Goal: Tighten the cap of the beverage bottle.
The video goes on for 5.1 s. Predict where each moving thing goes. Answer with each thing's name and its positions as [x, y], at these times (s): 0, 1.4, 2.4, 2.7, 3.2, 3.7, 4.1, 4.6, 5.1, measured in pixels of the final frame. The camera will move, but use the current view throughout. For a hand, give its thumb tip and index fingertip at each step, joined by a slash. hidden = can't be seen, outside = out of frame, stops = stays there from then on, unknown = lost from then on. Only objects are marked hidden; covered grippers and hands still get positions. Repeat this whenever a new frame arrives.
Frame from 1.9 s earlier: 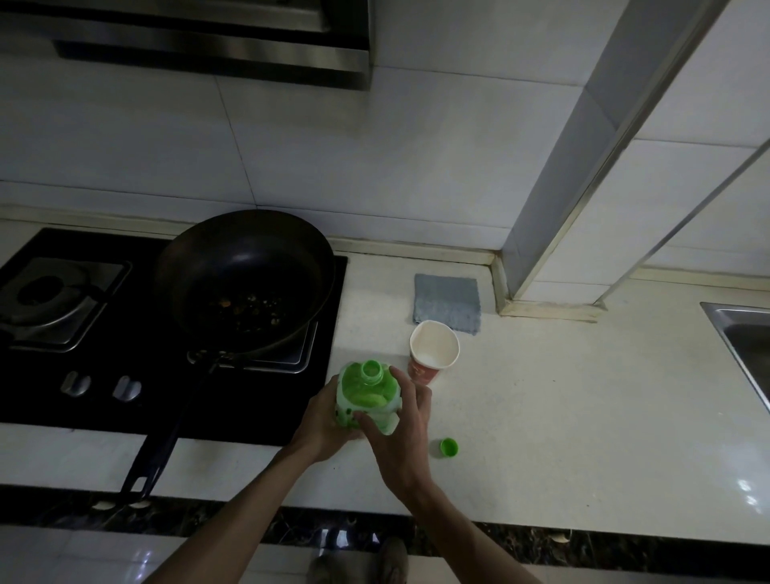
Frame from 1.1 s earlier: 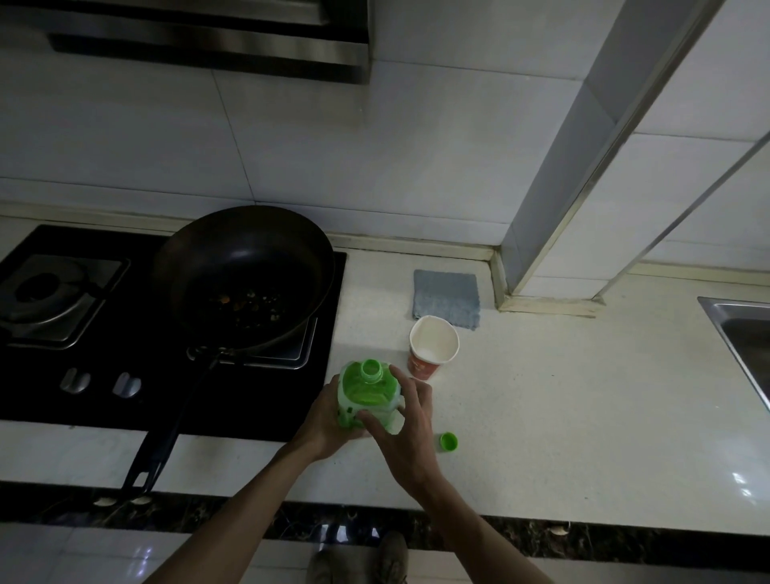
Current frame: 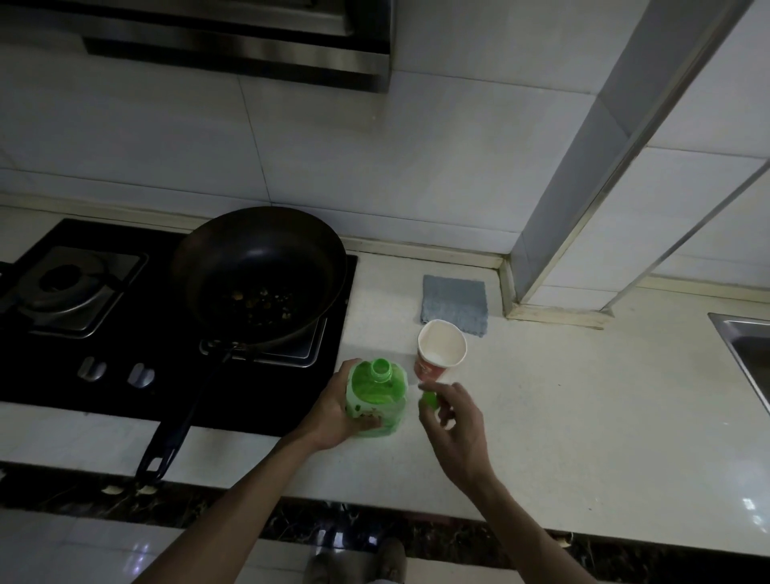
green bottle cap: [430, 399] [382, 368] stops
right hand: [423, 402]/[419, 390] [358, 376]/[392, 367] [377, 374]/[362, 357] [399, 380]/[363, 367] [364, 373]/[378, 351] [393, 377]/[361, 359] [371, 374]/[411, 374] [371, 379]/[376, 360] [381, 383]/[367, 355]

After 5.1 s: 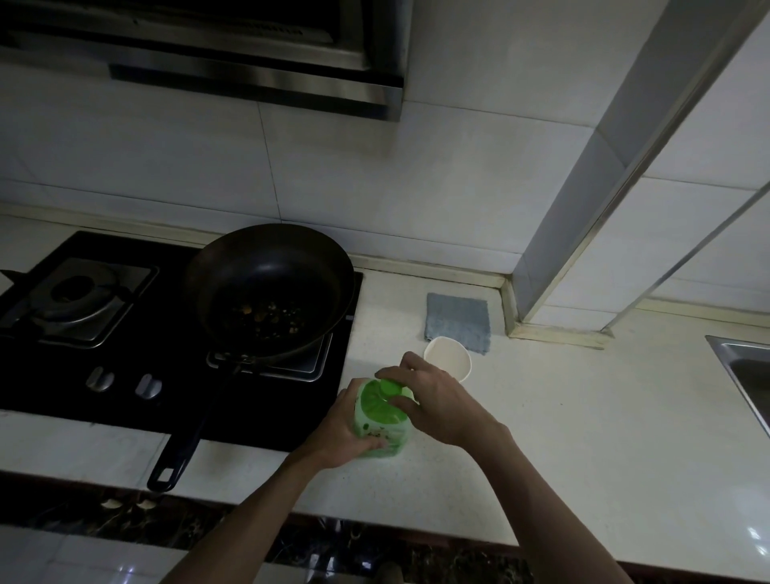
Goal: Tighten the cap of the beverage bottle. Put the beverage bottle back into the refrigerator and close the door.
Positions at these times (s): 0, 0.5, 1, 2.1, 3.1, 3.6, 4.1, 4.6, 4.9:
green tea bottle: [381, 420] [379, 419] [378, 422] [383, 423] [385, 402] [379, 292] [150, 319] hidden hidden
green bottle cap: [390, 385] [390, 386] [390, 388] [393, 391] [405, 362] [397, 200] [73, 179] hidden hidden
left hand: [391, 443]/[379, 386] [391, 442]/[382, 388] [390, 445]/[382, 389] [394, 446]/[381, 391] [384, 453]/[368, 380] [367, 356]/[351, 303] [199, 390]/[157, 344] outside unknown
right hand: [389, 398]/[376, 370] [375, 399]/[382, 372] [373, 389]/[399, 389] [387, 399]/[380, 375] [372, 417]/[393, 365] [361, 288]/[390, 208] [95, 322]/[89, 189] unknown

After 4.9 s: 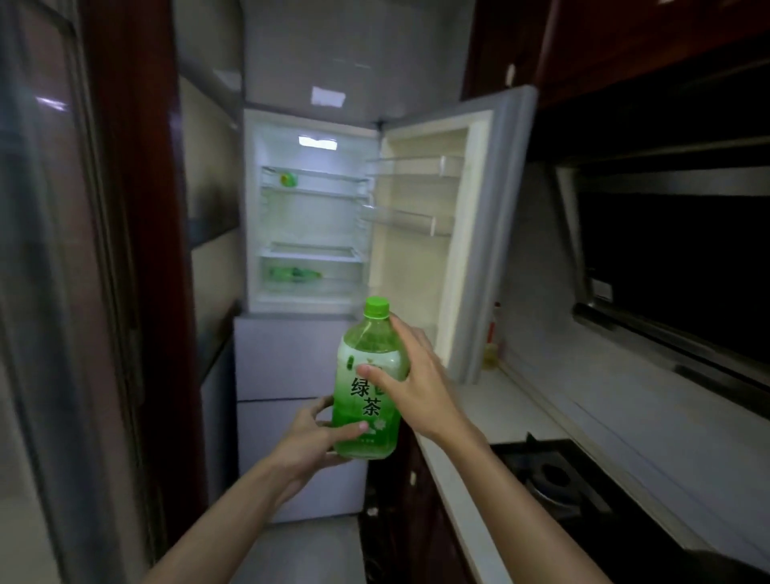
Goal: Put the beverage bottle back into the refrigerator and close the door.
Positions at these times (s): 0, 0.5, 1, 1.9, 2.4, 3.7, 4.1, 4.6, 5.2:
green tea bottle: [369, 388] [291, 302] [290, 274] [291, 240] [296, 230] stops
green bottle cap: [377, 307] [294, 237] [294, 226] [293, 207] [301, 200] [296, 201] stops
left hand: [368, 431]/[353, 399] [289, 330]/[282, 319] [290, 295]/[284, 287] [291, 253]/[289, 252] [296, 241]/[295, 243] [295, 235]/[289, 236] [294, 236]/[288, 238] [290, 236]/[280, 231] [293, 244]/[286, 231]
right hand: [358, 367]/[380, 312] [276, 279]/[300, 243] [277, 255]/[295, 232] [286, 226]/[297, 212] [291, 216]/[303, 206] [290, 214]/[298, 205] [289, 216]/[297, 206] [296, 219]/[305, 211] [304, 237]/[310, 223]

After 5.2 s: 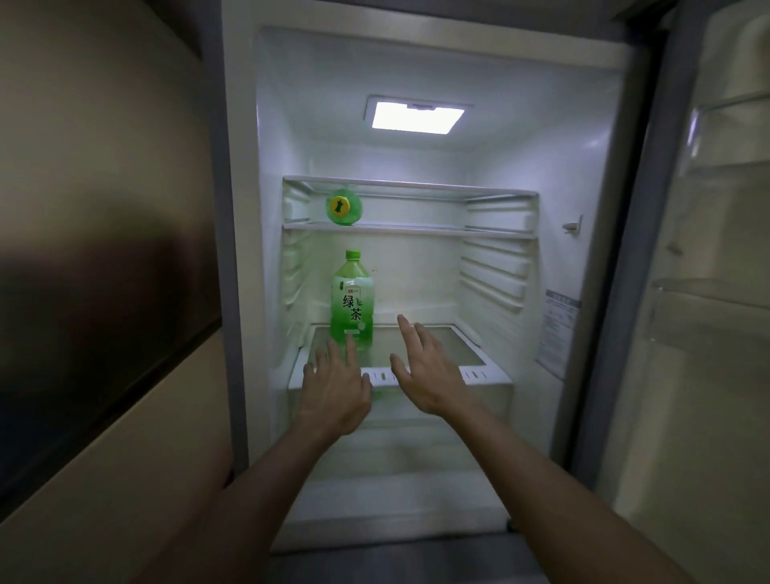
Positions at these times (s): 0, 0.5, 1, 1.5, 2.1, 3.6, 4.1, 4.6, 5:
left hand: [365, 372]/[346, 333] [354, 408]/[330, 362] [379, 556]/[329, 469] outside unknown
right hand: [393, 353]/[403, 312] [430, 394]/[440, 340] [505, 540]/[509, 445] outside unknown

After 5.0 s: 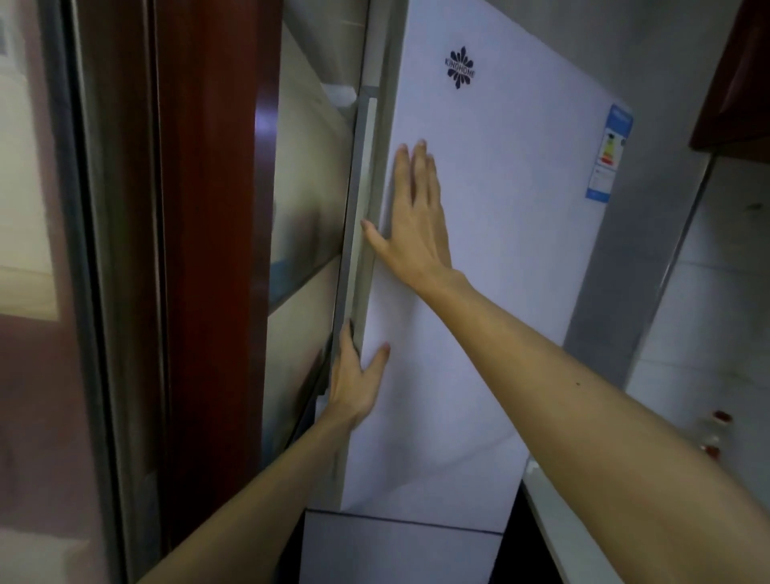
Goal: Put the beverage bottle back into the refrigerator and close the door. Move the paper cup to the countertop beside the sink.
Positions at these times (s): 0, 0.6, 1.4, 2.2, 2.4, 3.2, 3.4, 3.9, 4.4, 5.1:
white upper refrigerator door: [475, 271] [468, 247] [446, 242] [473, 260] stops
left hand: [390, 338]/[347, 315] [344, 286]/[338, 281] [342, 272]/[333, 268] [357, 307]/[337, 304] [366, 332]/[348, 327] [432, 450]/[400, 429] [487, 520]/[443, 494] outside outside unknown
right hand: [362, 216]/[410, 146] [331, 218]/[354, 166] [332, 216]/[350, 176] [382, 286]/[383, 265] [397, 316]/[404, 302] [488, 465]/[498, 439] [567, 543]/[569, 506] outside unknown

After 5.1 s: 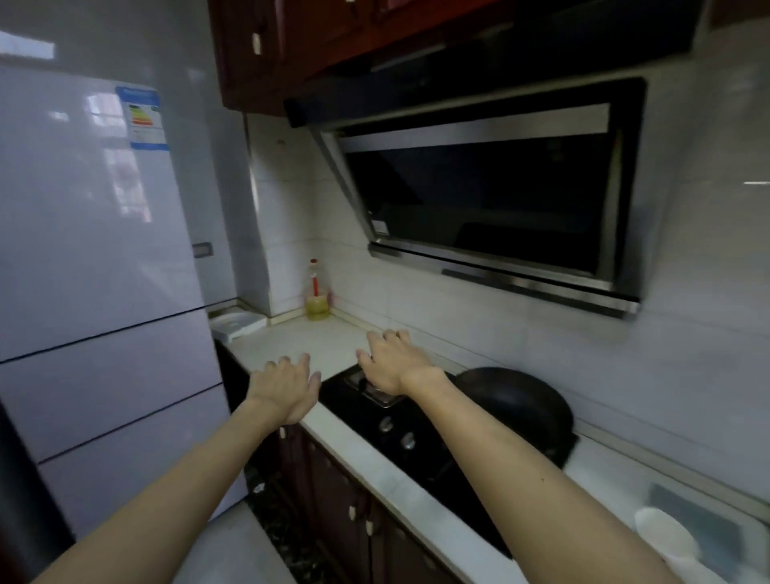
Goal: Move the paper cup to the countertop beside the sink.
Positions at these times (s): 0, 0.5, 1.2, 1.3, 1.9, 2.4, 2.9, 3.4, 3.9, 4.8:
red and white paper cup: [665, 539] [665, 539] [665, 539] [665, 539] [667, 537] [662, 534] [685, 507] outside outside hidden
left hand: [318, 371]/[302, 367] [553, 392]/[530, 377] [661, 480]/[639, 468] [652, 487]/[631, 477] [616, 510]/[629, 541] [617, 515]/[634, 547] [643, 498]/[658, 528] [761, 537]/outside outside unknown
right hand: [361, 349]/[371, 340] [622, 388]/[628, 379] [757, 515]/[764, 499] [741, 520]/[751, 503] [639, 547]/[694, 523] [638, 541]/[673, 520] [663, 511]/[704, 486] outside outside unknown

